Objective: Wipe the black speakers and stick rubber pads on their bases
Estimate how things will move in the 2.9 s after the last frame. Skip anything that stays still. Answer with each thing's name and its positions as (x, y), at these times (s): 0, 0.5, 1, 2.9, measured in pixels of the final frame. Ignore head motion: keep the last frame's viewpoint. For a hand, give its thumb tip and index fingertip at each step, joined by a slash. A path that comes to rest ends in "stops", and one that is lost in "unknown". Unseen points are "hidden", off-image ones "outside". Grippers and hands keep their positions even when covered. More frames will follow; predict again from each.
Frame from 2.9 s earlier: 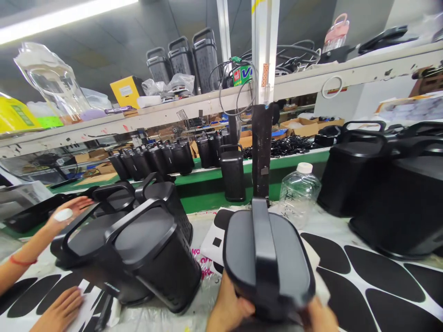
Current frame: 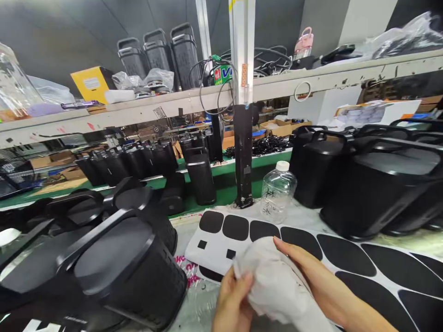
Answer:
white wiping cloth: (277, 284) (247, 298) (258, 302) (225, 305)
left hand: (246, 271)/(250, 256) (212, 252)/(207, 258) (245, 257)/(244, 261) unknown
right hand: (271, 239)/(266, 249) (270, 269)/(261, 274) (254, 261)/(234, 257) (269, 271)/(253, 256)

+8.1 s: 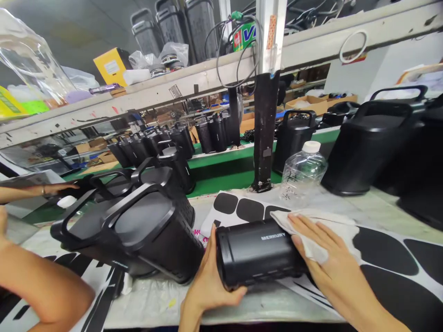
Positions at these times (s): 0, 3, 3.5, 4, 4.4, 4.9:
black speaker with handle: (267, 251) (275, 248) (276, 246) (280, 244) (271, 250) (273, 246)
white wiping cloth: (318, 232) (346, 160) (236, 244) (236, 251) (362, 232) (351, 231)
clear plastic bottle with white cap: (303, 173) (320, 174) (311, 174) stops
right hand: (293, 244)/(282, 220) (333, 148)/(330, 138) (236, 265)/(217, 245) (242, 292)/(218, 264) (347, 212)/(347, 226) (340, 214)/(348, 237)

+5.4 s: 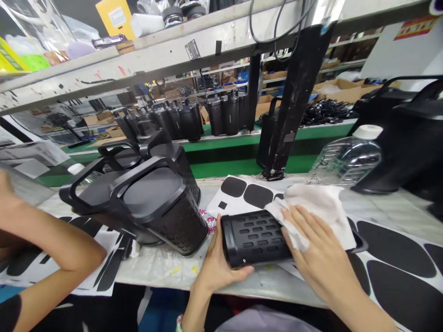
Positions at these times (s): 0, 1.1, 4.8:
black speaker with handle: (280, 237) (281, 236) (270, 225)
white wiping cloth: (315, 212) (327, 214) (317, 218)
left hand: (248, 268)/(219, 217) (248, 269)/(216, 217) (246, 250)/(214, 207)
right hand: (289, 228)/(280, 211) (324, 222)/(316, 203) (286, 238)/(275, 213)

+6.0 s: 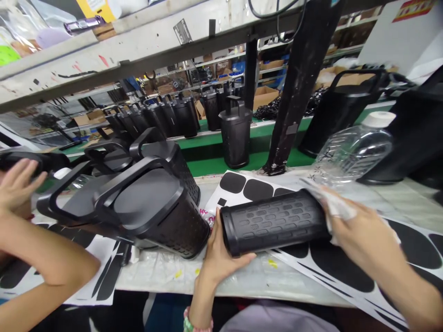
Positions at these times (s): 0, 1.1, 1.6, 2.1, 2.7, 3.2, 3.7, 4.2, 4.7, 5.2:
black speaker with handle: (277, 222) (284, 224) (284, 217) (285, 218) (280, 218) (296, 244) (280, 232) (272, 237) (297, 248) (318, 252)
white wiping cloth: (336, 205) (363, 203) (233, 226) (247, 225) hidden hidden (325, 218) (338, 206) (392, 244) (430, 209)
left hand: (250, 253)/(215, 208) (251, 259)/(214, 210) (239, 247)/(232, 224) (241, 247)/(230, 219) (251, 253)/(214, 206) (250, 277)/(212, 217) (249, 267)/(213, 215) (242, 259)/(211, 217) unknown
right hand: (323, 199)/(318, 200) (344, 191)/(341, 208) (228, 247)/(212, 228) (243, 251)/(218, 232) unknown

